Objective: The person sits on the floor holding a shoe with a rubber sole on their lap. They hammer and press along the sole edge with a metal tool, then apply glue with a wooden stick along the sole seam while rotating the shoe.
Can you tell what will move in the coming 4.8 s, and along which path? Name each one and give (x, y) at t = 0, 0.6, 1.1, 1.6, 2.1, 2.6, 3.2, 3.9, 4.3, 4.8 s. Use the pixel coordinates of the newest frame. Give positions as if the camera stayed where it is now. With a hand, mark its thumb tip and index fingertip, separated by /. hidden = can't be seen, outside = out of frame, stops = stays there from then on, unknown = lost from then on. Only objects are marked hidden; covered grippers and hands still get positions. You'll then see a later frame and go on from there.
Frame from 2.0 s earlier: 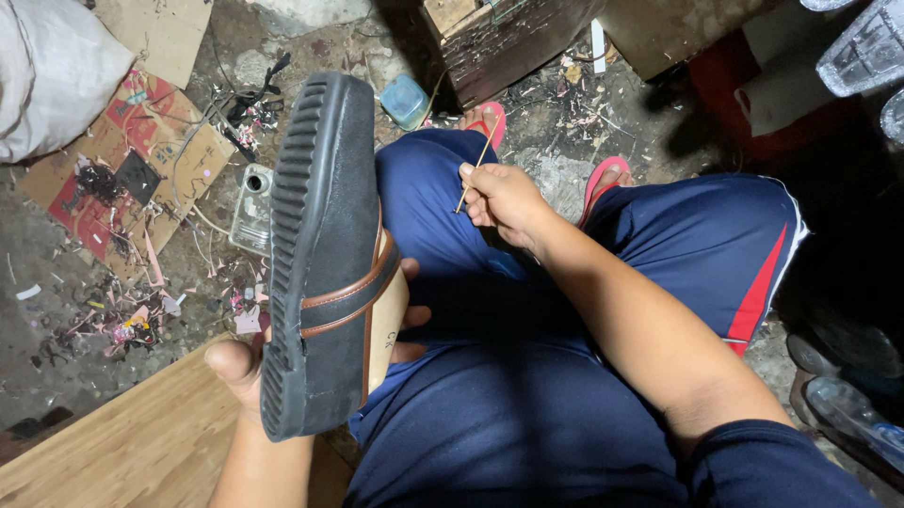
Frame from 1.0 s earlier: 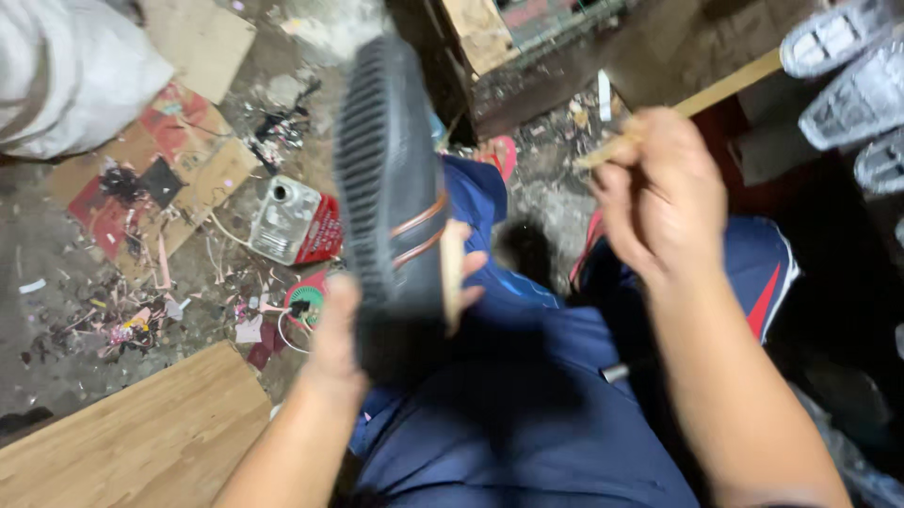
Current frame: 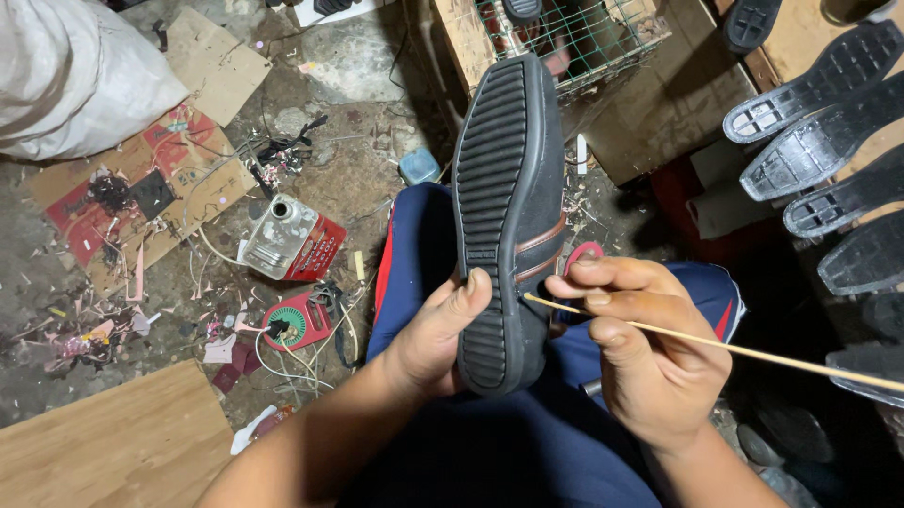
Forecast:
black shoe with brown trim on a wooden last: (506, 226) (508, 223) (510, 222) (501, 224) (504, 222) (511, 225) (505, 226) (526, 238) (533, 239) (524, 234)
thin wooden glue stick: (713, 343) (709, 339) (708, 333) (680, 378) (701, 369) (699, 361) (679, 400) (697, 298) (651, 292) (655, 273)
left hand: (477, 269)/(547, 254) (482, 270)/(542, 237) (482, 275)/(537, 236) (480, 266)/(532, 235) (480, 269)/(534, 238) (485, 278)/(536, 232) (481, 267)/(537, 238) (509, 281)/(522, 230) (516, 286)/(529, 234) (509, 289)/(518, 231)
right hand: (602, 327)/(597, 310) (589, 312)/(586, 297) (586, 306)/(594, 287) (566, 323)/(562, 300) (576, 328)/(571, 308) (577, 331)/(578, 312) (571, 339)/(562, 324) (608, 307)/(599, 283) (561, 302)/(581, 281) (553, 302)/(575, 276)

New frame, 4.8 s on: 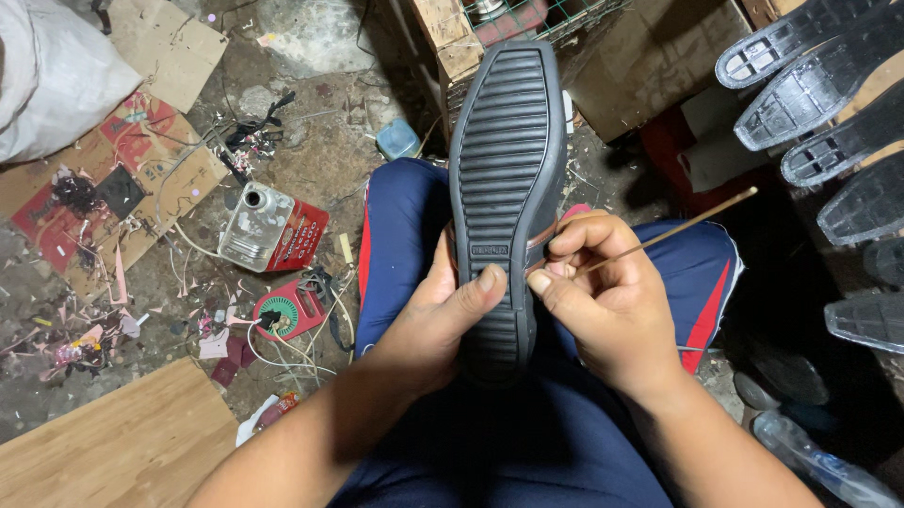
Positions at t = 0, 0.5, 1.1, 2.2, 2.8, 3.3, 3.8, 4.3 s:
black shoe with brown trim on a wooden last: (504, 212) (497, 210) (490, 209) (505, 240) (525, 284) (456, 220) (435, 219) (456, 230)
thin wooden glue stick: (647, 243) (634, 232) (734, 273) (686, 258) (743, 206) (765, 219) (621, 301) (735, 303)
left hand: (490, 274)/(499, 207) (484, 268)/(499, 209) (448, 245)/(527, 225) (434, 282)/(546, 270) (431, 263)/(553, 307) (386, 329)/(464, 236) (448, 278)/(415, 160) (450, 237)/(454, 166)
right hand: (540, 281)/(562, 251) (531, 289)/(553, 244) (588, 291)/(601, 265) (608, 259)/(600, 239) (768, 217)/(686, 141) (736, 238)/(632, 218) (630, 321)/(531, 306) (721, 287)/(611, 286)

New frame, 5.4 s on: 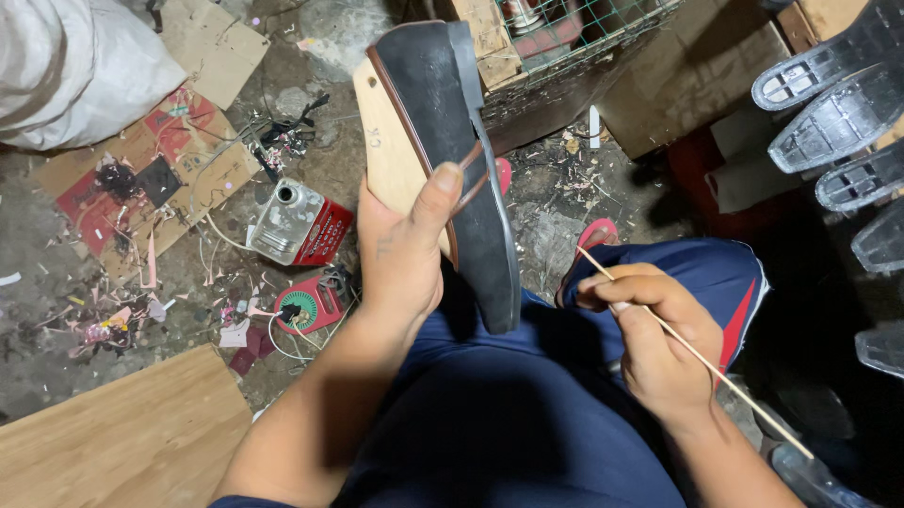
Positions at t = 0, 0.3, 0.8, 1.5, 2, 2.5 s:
black shoe with brown trim on a wooden last: (449, 169) (459, 187) (504, 230) (525, 249) (502, 263) (507, 241)
thin wooden glue stick: (694, 351) (698, 336) (734, 337) (734, 329) (691, 310) (706, 340)
left hand: (453, 171)/(437, 118) (474, 230)/(457, 152) (502, 304)/(457, 207) (517, 310)/(478, 236) (484, 285)/(484, 292) (390, 228)/(449, 183)
right hand: (623, 302)/(605, 290) (630, 289)/(634, 261) (671, 279)/(675, 251) (659, 289)/(687, 235) (587, 337)/(669, 211) (601, 347)/(706, 260)

